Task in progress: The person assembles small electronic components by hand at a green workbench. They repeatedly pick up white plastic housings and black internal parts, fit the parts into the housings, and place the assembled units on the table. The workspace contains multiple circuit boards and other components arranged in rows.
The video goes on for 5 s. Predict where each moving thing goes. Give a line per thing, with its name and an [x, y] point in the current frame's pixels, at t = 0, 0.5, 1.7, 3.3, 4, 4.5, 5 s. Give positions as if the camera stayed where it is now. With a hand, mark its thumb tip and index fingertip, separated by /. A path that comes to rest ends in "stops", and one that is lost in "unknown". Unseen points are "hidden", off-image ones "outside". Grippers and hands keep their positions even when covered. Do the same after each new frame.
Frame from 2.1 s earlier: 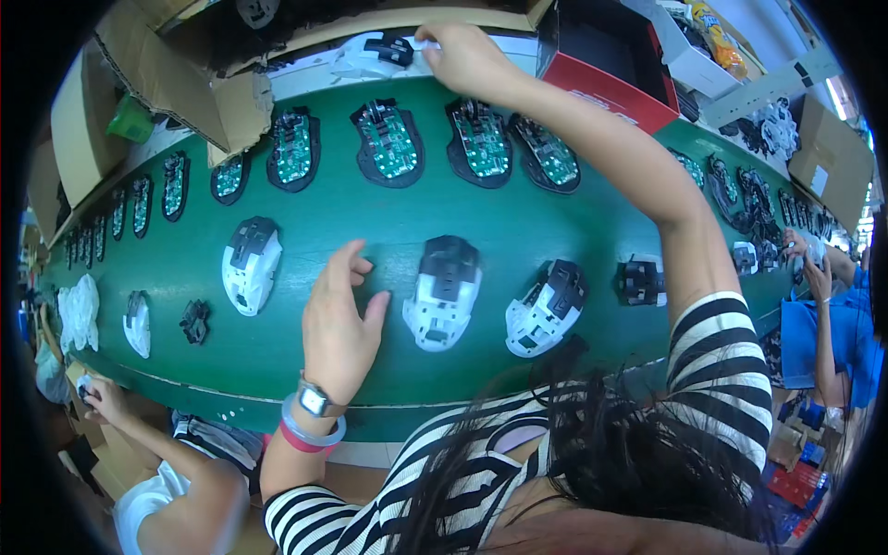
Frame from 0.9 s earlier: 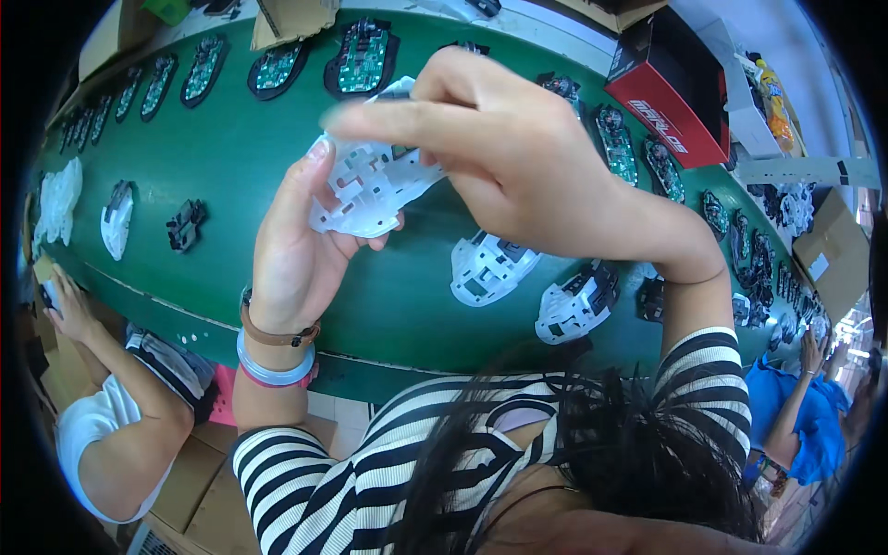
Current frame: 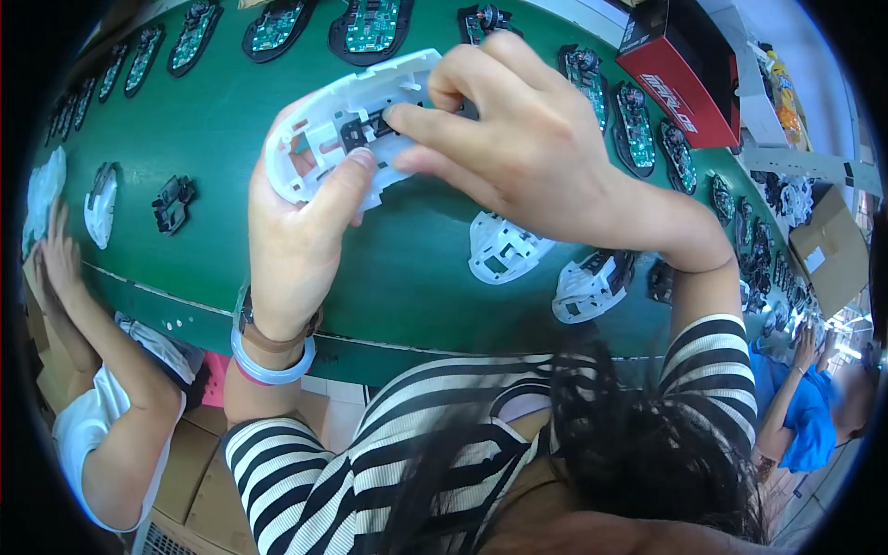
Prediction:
white and black mouse housing: [354, 132] [319, 145] [353, 116] [289, 107] [345, 219] [389, 287] [389, 287]
black side button strip: hidden hidden [550, 12] [283, 117] hidden hidden hidden
left hand: [364, 154]/[354, 102] [354, 155]/[359, 129] [287, 143]/[330, 110] [277, 146]/[293, 118] [303, 212]/[347, 176] [356, 233]/[335, 138] [216, 154]/[277, 61]
right hand: [434, 157]/[435, 138] [404, 178]/[398, 141] [590, 36]/outside [321, 140]/[315, 55] unknown

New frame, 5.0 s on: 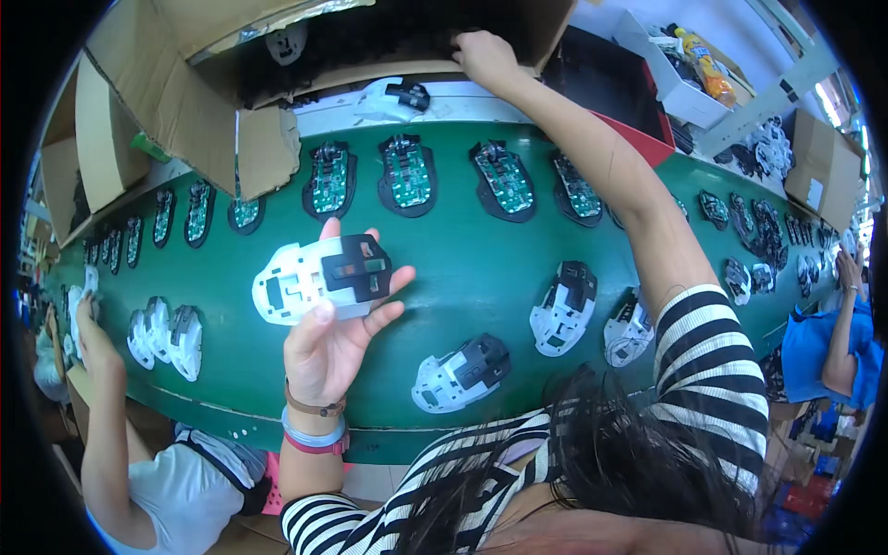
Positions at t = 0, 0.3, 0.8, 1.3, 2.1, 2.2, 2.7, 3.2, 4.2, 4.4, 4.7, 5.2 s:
white and black mouse housing: [322, 277] [333, 290] [356, 291] [330, 270] [314, 283] [311, 283] [308, 299] [309, 295] [269, 301] [269, 307] [254, 299] [266, 303]
small black plastic insert: hidden hidden [340, 282] [339, 270] [311, 285] [309, 279] [298, 298] [311, 285] [283, 302] [284, 304] [269, 302] [270, 307]
left hand: [327, 296]/[337, 224] [363, 311]/[319, 238] [377, 324]/[291, 225] [347, 304]/[299, 231] [299, 298]/[304, 260] [289, 298]/[294, 256] [252, 293]/[292, 255] [310, 330]/[304, 233] [303, 324]/[255, 237] [304, 329]/[256, 238] [256, 308]/[257, 226] [280, 345]/[262, 245]
right hand: [452, 54]/[455, 46] [446, 49]/[450, 45] [379, 264]/[374, 256] [355, 264]/[354, 249] [356, 314]/[339, 295] [352, 313]/[338, 299] [343, 314]/[335, 302] [354, 301]/[339, 290] [329, 332]/[330, 316] [329, 335]/[329, 316] [306, 321]/[301, 305] [284, 313]/[278, 298]

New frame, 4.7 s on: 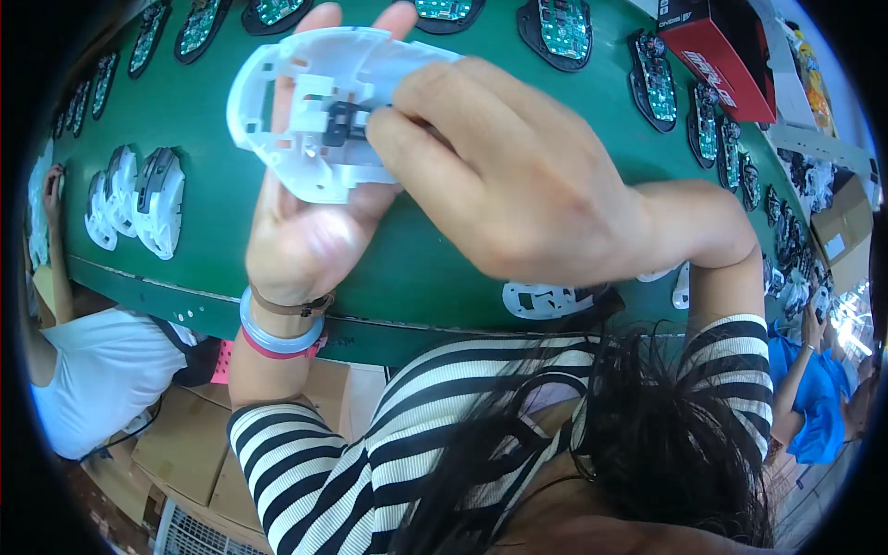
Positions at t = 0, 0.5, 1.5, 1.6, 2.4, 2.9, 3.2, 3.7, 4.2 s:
white and black mouse housing: [333, 111] [346, 124] [351, 136] [352, 135] [338, 131] [268, 142] [262, 167] [227, 127] [301, 118]
small black plastic insert: [347, 123] [357, 133] [351, 132] [352, 132] [338, 128] [289, 123] [265, 122] [231, 122] hidden
left hand: [401, 124]/outside [381, 212]/[344, 29] [341, 155]/[334, 73] [342, 152]/[333, 72] [328, 153]/[302, 54] [286, 154]/[281, 93] [257, 165]/[252, 84] [163, 116]/[231, 42] [197, 104]/[253, 68]
right hand: [413, 168]/[421, 139] [382, 148]/[390, 116] [382, 127]/[363, 94] [381, 139]/[355, 107] [360, 142]/[371, 58] [337, 167]/[321, 142] [382, 101]/[374, 23] outside [448, 24]/outside

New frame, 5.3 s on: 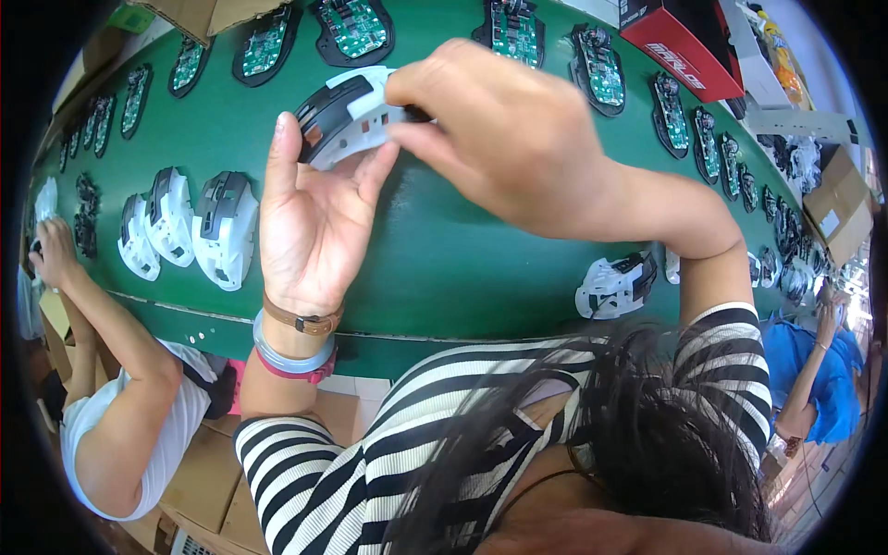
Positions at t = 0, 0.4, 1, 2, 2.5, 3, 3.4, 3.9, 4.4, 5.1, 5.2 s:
white and black mouse housing: [354, 117] [339, 123] [322, 107] [303, 111] [468, 223] stops
white and black mouse housing: [225, 229] [225, 229] [225, 229] [225, 229] [235, 220] [253, 136] [283, 132] [280, 143] [263, 157] [218, 198] [219, 202]
small black plastic insert: outside outside outside outside outside [436, 52] [342, 132] [346, 125] [322, 146] [310, 153] [309, 154]
black side button strip: [415, 112] [378, 115] [344, 118] [304, 120] hidden hidden hidden hidden hidden hidden hidden
left hand: [282, 121]/[327, 103] [275, 132]/[327, 105] [263, 130]/[316, 95] [308, 156]/[297, 117] [248, 242]/[213, 184] [165, 150]/[252, 101] [267, 169]/[290, 112] [275, 167]/[282, 116] [262, 173]/[264, 129] [242, 208]/[235, 163] [251, 207]/[244, 171]
right hand: [421, 132]/[415, 101] [395, 127]/[383, 90] [360, 133]/[359, 98] [343, 149]/[332, 66] outside [410, 32]/[409, 12] [320, 130]/[313, 106] [315, 149]/[315, 124] [282, 136]/[287, 113] [280, 215]/[256, 161] [280, 223]/[266, 162]

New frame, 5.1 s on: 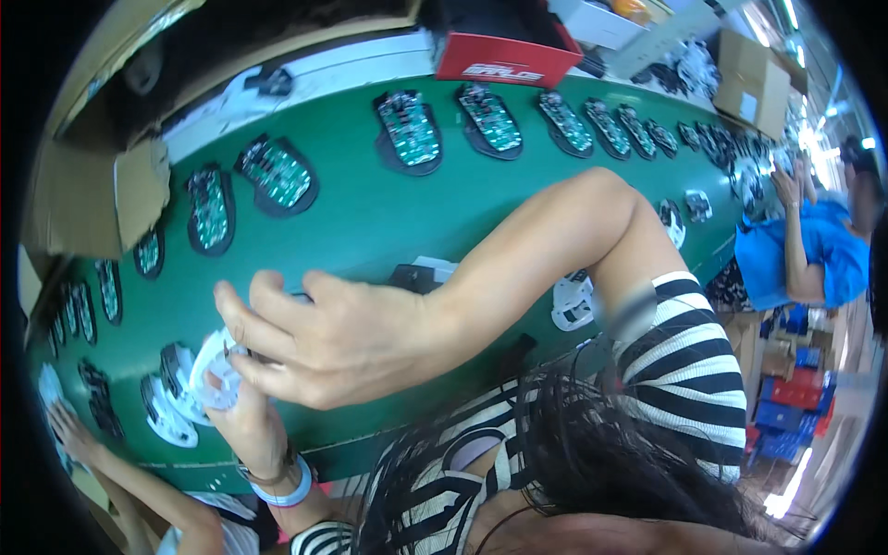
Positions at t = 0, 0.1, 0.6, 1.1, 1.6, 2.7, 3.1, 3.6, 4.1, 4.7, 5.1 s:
white and black mouse housing: [229, 364] [235, 368] [246, 339] [220, 343] [232, 338] [176, 322] [188, 322] [183, 326] [177, 329] [176, 318] [311, 357]
black side button strip: hidden hidden hidden hidden hidden [221, 313] [215, 289] [208, 314] [198, 332] [197, 316] hidden
left hand: [252, 366]/[230, 331] [259, 362]/[240, 336] [260, 345]/[232, 302] [246, 345]/[226, 313] [208, 366]/[212, 306] [172, 334]/[193, 296] [190, 331]/[199, 314] [191, 338]/[197, 325] [202, 336]/[204, 315] [195, 335]/[193, 322] [289, 363]/[296, 331]
right hand: [288, 363]/[254, 330] [292, 369]/[263, 329] [282, 321]/[240, 310] [282, 340]/[253, 332] [419, 8]/outside [236, 314]/[210, 299] [224, 289]/[199, 274] [217, 308]/[204, 305] [216, 326]/[184, 320] [213, 337]/[192, 283] [252, 251]/[236, 198]

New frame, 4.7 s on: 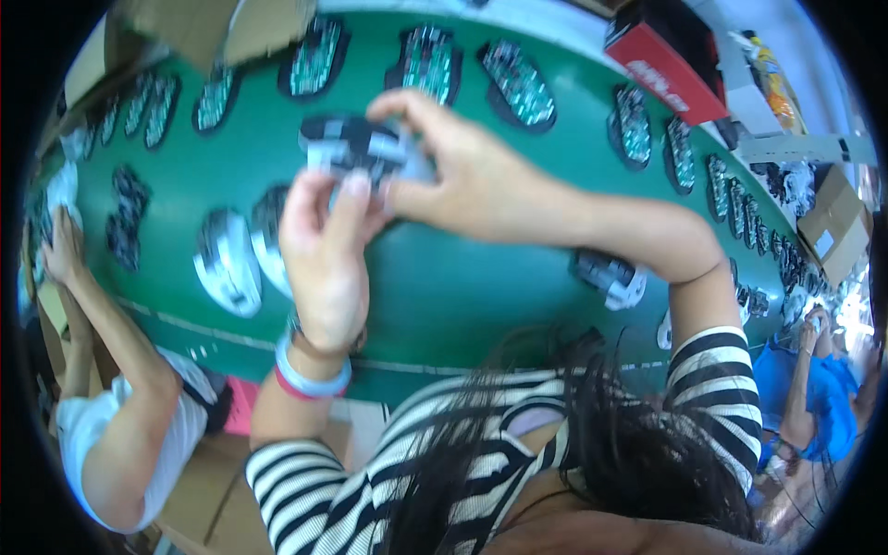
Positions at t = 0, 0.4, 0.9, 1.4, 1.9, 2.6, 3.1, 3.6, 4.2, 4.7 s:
white and black mouse housing: [364, 150] [493, 267] [499, 272] stops
white and black mouse housing: [273, 239] [273, 239] [269, 244] [355, 165] [316, 193] [312, 197] [287, 201] [253, 204] [282, 217] [328, 150]
small black plastic insert: hidden hidden hidden [445, 62] [337, 191] [331, 190] [313, 187] hidden hidden [325, 150]
left hand: [349, 184]/[349, 168] [449, 263]/[465, 234] [277, 265]/[261, 214] [281, 183]/[329, 145] [342, 215]/[319, 128] [319, 211]/[316, 152] [304, 197]/[292, 157] [284, 205]/[273, 161] [298, 223]/[292, 179] [233, 240]/[278, 130]
right hand: [386, 195]/[380, 125] [497, 134]/[488, 74] outside [464, 73]/[461, 55] [381, 177]/[370, 166] [371, 211]/[357, 194] [337, 192]/[275, 152] [336, 212]/[319, 181] [342, 262]/[344, 212] [588, 11]/[595, 7]

